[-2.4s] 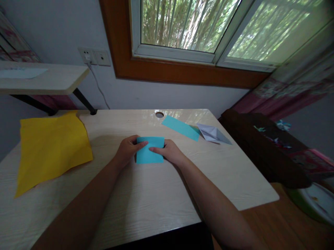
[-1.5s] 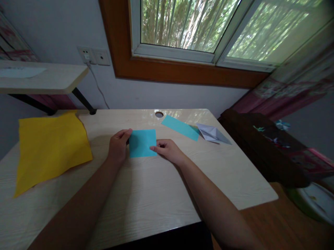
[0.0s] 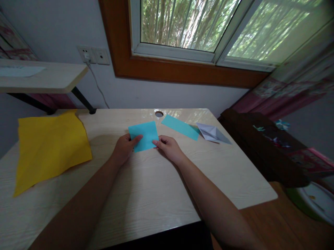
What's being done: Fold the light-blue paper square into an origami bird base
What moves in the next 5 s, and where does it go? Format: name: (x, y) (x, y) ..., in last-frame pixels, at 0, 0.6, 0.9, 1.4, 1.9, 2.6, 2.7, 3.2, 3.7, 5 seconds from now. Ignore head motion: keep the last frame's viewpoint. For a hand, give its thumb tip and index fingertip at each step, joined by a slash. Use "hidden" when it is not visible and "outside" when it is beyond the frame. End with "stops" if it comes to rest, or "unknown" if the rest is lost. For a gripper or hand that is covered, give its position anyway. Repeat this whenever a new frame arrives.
folded light-blue paper square: (144, 137) (148, 133) (150, 132) (147, 131) (142, 139) (145, 139) (145, 138) (143, 134) (147, 129) (146, 141)
left hand: (143, 136)/(141, 139) (142, 135)/(139, 138) (142, 135)/(139, 137) (140, 133)/(137, 136) (143, 138)/(141, 138) (143, 138)/(141, 140) (141, 136)/(140, 138) (135, 130)/(133, 136) (139, 133)/(138, 136) (135, 131)/(136, 131)
right hand: (153, 141)/(156, 147) (157, 137)/(159, 142) (158, 136)/(160, 141) (157, 136)/(158, 141) (153, 142)/(155, 146) (152, 144)/(155, 148) (153, 143)/(156, 147) (154, 141)/(155, 142) (158, 137)/(158, 137) (157, 137)/(157, 135)

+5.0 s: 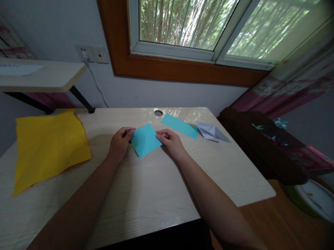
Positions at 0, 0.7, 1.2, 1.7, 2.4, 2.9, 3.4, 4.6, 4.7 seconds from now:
folded light-blue paper square: (146, 140) (147, 135) (143, 133) (142, 134) (145, 136) (150, 131) (154, 131) (153, 134) (153, 134)
left hand: (134, 130)/(135, 130) (143, 138)/(127, 121) (139, 135)/(126, 120) (137, 134)/(127, 121) (141, 136)/(133, 121) (148, 145)/(147, 140) (147, 144)/(146, 143) (152, 153)/(150, 148) (151, 151)/(149, 148)
right hand: (157, 136)/(157, 134) (159, 134)/(160, 132) (157, 138)/(155, 133) (156, 141)/(154, 134) (155, 143)/(149, 140) (156, 140)/(154, 137) (160, 134)/(162, 138) (161, 133)/(163, 135) (161, 133)/(163, 135)

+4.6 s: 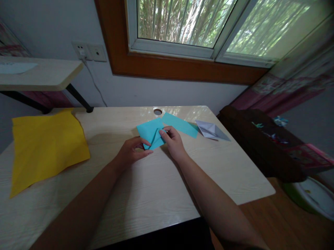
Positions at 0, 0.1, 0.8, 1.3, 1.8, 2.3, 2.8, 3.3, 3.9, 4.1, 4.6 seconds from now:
folded light-blue paper square: (152, 133) (152, 133) (154, 129) (155, 129) (154, 133) (152, 139) (152, 142) (153, 143) (154, 146) stops
left hand: (151, 152)/(149, 147) (151, 150)/(148, 147) (148, 144)/(147, 136) (148, 144)/(147, 137) (145, 141)/(145, 134) (146, 148)/(146, 149) (148, 154)/(152, 148) (146, 159)/(148, 158) (146, 166)/(154, 164) (147, 170)/(156, 168) (148, 169)/(159, 164)
right hand: (161, 132)/(162, 134) (160, 132)/(162, 134) (159, 134)/(164, 134) (162, 131)/(164, 134) (161, 132)/(162, 134) (158, 144)/(156, 144) (159, 144)/(158, 144) (156, 145)/(156, 144) (158, 140)/(157, 137) (160, 141)/(157, 140) (160, 142)/(157, 140)

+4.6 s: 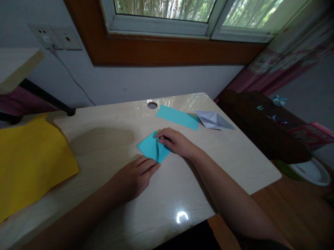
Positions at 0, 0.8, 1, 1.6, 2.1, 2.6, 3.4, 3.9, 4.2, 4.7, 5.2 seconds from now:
right hand: (160, 141)/(155, 138) (160, 141)/(156, 135) (160, 141)/(158, 136) (167, 150)/(166, 150) (162, 146)/(167, 146) (160, 144)/(165, 144) (160, 144)/(166, 144) (161, 142)/(166, 143) (161, 141)/(166, 142) stops

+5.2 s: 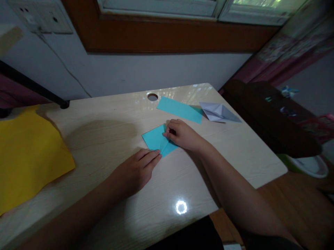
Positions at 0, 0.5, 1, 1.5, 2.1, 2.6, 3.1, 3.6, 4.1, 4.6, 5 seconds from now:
left hand: (152, 168)/(163, 158) (151, 168)/(163, 158) (151, 167)/(163, 158) (151, 167)/(163, 156) (151, 168)/(162, 156) (148, 165)/(160, 158) (147, 163)/(161, 157) (148, 164)/(162, 156) stops

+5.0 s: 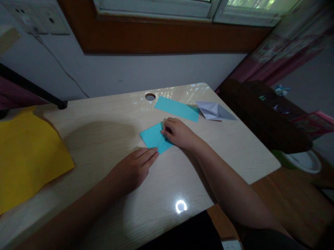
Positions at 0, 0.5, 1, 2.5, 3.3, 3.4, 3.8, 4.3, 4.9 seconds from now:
folded light-blue paper square: (158, 138) (158, 138) (157, 138) (157, 138) (157, 138) (155, 137) (151, 135) stops
right hand: (162, 131)/(165, 133) (162, 131)/(165, 133) (162, 131)/(165, 133) (162, 132)/(165, 133) (162, 130)/(165, 131) (161, 131)/(164, 129) (154, 141)/(159, 130) (155, 133)/(159, 127) (159, 129)/(160, 130)

